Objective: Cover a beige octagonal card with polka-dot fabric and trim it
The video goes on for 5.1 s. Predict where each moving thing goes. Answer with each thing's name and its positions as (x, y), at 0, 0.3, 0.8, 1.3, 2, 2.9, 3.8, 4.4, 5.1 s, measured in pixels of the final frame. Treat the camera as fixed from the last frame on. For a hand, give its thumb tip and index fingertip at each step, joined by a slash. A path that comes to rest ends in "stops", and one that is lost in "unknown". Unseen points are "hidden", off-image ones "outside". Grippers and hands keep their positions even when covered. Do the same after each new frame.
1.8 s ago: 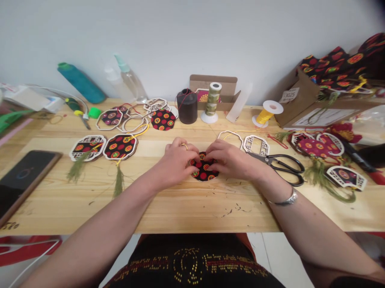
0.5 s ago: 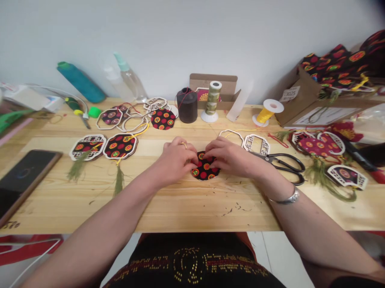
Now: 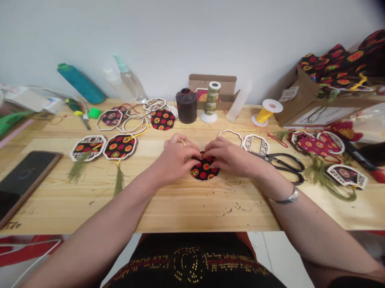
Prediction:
thin octagonal wooden frame: (230, 140) (230, 140) (230, 140) (229, 141) (228, 141) (229, 138) (229, 137) (229, 130) (229, 130)
left hand: (197, 160)/(199, 161) (197, 163)/(199, 164) (198, 159)/(203, 160) (196, 152)/(198, 156) (187, 149)/(193, 146) (209, 187)/(202, 194) (201, 183)/(204, 140) (203, 165)/(204, 134) (193, 155)/(203, 141)
right hand: (212, 162)/(203, 161) (215, 160)/(208, 161) (209, 157)/(200, 157) (215, 148)/(207, 151) (222, 140)/(219, 145) (217, 140)/(219, 151) (227, 144)/(219, 144) (220, 148)/(205, 151) (221, 153)/(211, 161)

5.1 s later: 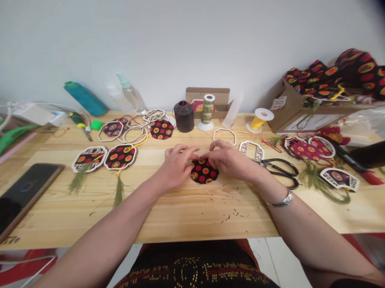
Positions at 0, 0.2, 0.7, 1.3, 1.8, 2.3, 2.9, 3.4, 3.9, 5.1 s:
left hand: (191, 164)/(200, 149) (191, 164)/(200, 150) (191, 162)/(199, 148) (191, 160)/(196, 151) (196, 171)/(192, 173) (198, 174)/(194, 174) (202, 177)/(194, 176) (204, 181)/(192, 177) (189, 160)/(193, 160) (184, 161)/(192, 161)
right hand: (218, 161)/(209, 168) (220, 160)/(214, 169) (224, 155)/(219, 163) (225, 154)/(218, 162) (221, 159)/(215, 163) (204, 174)/(198, 151) (211, 173)/(203, 148) (214, 169)/(207, 145) (209, 160)/(206, 159) (221, 157)/(213, 162)

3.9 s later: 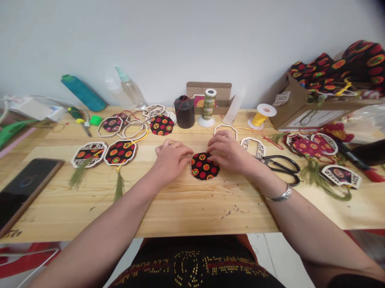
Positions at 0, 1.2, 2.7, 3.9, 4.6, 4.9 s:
beige octagonal card with polka-dot fabric on one side: (205, 166) (205, 166) (206, 167) (205, 166) (205, 163) (200, 149)
left hand: (190, 156)/(194, 156) (184, 157)/(193, 157) (188, 162)/(197, 162) (208, 184)/(206, 144) (206, 176)/(203, 134) (199, 154)/(192, 127)
right hand: (210, 156)/(207, 155) (222, 153)/(213, 158) (225, 155)/(217, 161) (230, 144)/(218, 143) (228, 145)/(216, 139) (218, 147)/(212, 136)

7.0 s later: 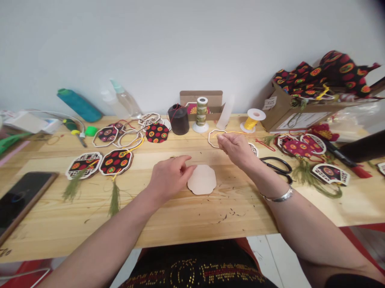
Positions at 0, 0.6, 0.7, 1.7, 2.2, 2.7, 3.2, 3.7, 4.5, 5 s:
translucent white glue bottle: (226, 113) (226, 113) (226, 113) (209, 144) (195, 151) (232, 158) (223, 154) (216, 158) (222, 153) (224, 151)
left hand: (195, 166)/(192, 158) (199, 192)/(204, 157) (200, 191)/(204, 156) (205, 174)/(199, 149) (202, 171)/(200, 168) (199, 173)/(191, 142) (205, 194)/(194, 142) (205, 195)/(195, 147) (203, 191)/(196, 146) (204, 191)/(196, 146)
right hand: (216, 133)/(224, 148) (213, 140)/(218, 133) (215, 134)/(224, 120) (204, 154)/(201, 140) (214, 161)/(200, 150) (219, 158)/(220, 146) (212, 161)/(217, 154) (207, 166)/(211, 161) (212, 161)/(217, 158) (213, 159)/(219, 158)

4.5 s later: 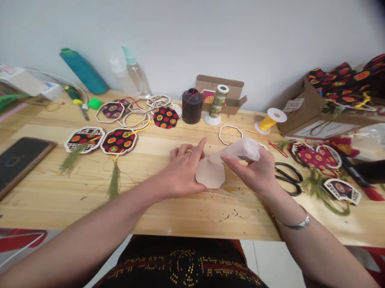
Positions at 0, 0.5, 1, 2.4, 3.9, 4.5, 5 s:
translucent white glue bottle: (238, 150) (241, 149) (242, 149) (248, 155) (232, 171) (244, 163) (237, 156)
left hand: (208, 186)/(207, 138) (209, 186)/(207, 138) (210, 186)/(206, 137) (207, 184)/(204, 139) (199, 176)/(207, 142) (199, 175)/(207, 143) (194, 171)/(200, 135)
right hand: (223, 157)/(230, 155) (226, 155)/(233, 155) (227, 155)/(233, 154) (232, 163)/(239, 165) (216, 184)/(224, 177) (228, 173)/(239, 170) (221, 165)/(228, 161)

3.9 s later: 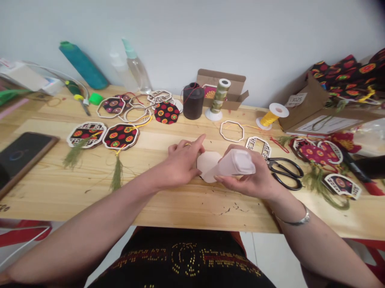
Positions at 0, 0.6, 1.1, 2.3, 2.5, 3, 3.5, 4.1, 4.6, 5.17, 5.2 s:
translucent white glue bottle: (233, 165) (245, 157) (238, 151) (230, 153) (230, 152) (230, 150) (239, 144) (246, 142) (239, 149) (243, 147) (243, 147)
left hand: (200, 170)/(208, 137) (200, 169)/(208, 138) (195, 166)/(202, 130) (193, 162)/(200, 132) (192, 162)/(200, 132) (192, 162)/(199, 133) (195, 160)/(199, 131) stops
right hand: (217, 178)/(225, 171) (229, 167)/(240, 164) (222, 159)/(230, 155) (214, 163)/(223, 156) (214, 160)/(224, 155) (214, 160)/(224, 153) (222, 150)/(230, 148) (230, 147)/(236, 147) (224, 158)/(231, 156) stops

